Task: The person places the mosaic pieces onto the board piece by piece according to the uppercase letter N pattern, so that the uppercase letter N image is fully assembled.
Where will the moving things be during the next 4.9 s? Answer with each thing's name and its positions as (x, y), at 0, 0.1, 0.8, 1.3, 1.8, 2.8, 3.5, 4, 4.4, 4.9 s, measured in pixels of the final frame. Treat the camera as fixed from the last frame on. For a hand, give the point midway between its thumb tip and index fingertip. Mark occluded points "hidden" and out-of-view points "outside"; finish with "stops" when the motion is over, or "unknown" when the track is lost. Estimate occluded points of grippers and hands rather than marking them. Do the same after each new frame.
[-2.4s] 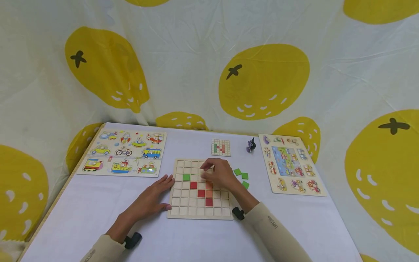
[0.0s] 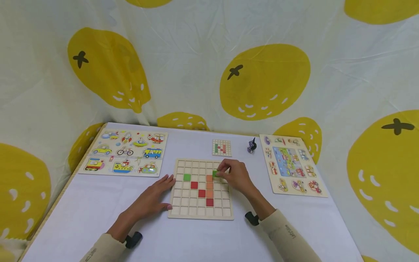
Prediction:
green square mosaic tile: (216, 174) (213, 175) (192, 182) (187, 184) stops
green square mosaic tile: (246, 185) (246, 185) (246, 185) (246, 185) (246, 185) (246, 185) (246, 185) (242, 189) (236, 190) (217, 191)
right hand: (221, 173) (218, 174) (197, 182) (191, 183) (192, 186) (227, 184) (251, 187) (247, 190) (241, 190) (223, 190)

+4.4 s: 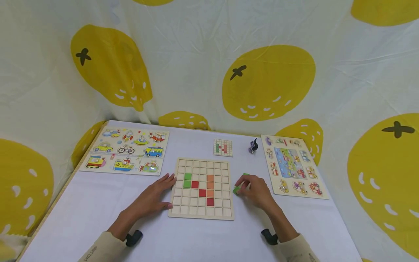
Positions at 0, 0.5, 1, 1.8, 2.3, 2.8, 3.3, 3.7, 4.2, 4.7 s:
green square mosaic tile: (236, 190) (217, 190) (201, 191) (186, 191) stops
green square mosaic tile: (246, 175) (246, 175) (246, 175) (246, 175) (246, 175) (246, 175) (246, 175) (246, 176) (245, 179) (226, 182)
right hand: (241, 190) (223, 190) (206, 191) (192, 192) (194, 193) (216, 180) (243, 175) (249, 176) (248, 180) (232, 182)

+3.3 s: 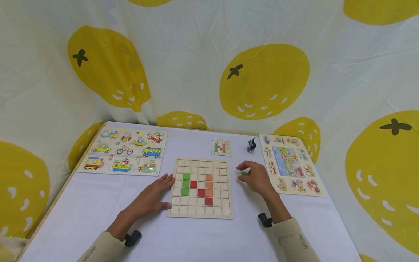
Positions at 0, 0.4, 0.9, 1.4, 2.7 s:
green square mosaic tile: (245, 174) (245, 175) (243, 178) (225, 181) hidden
right hand: (241, 174) (247, 175) (246, 179) (230, 181) unknown

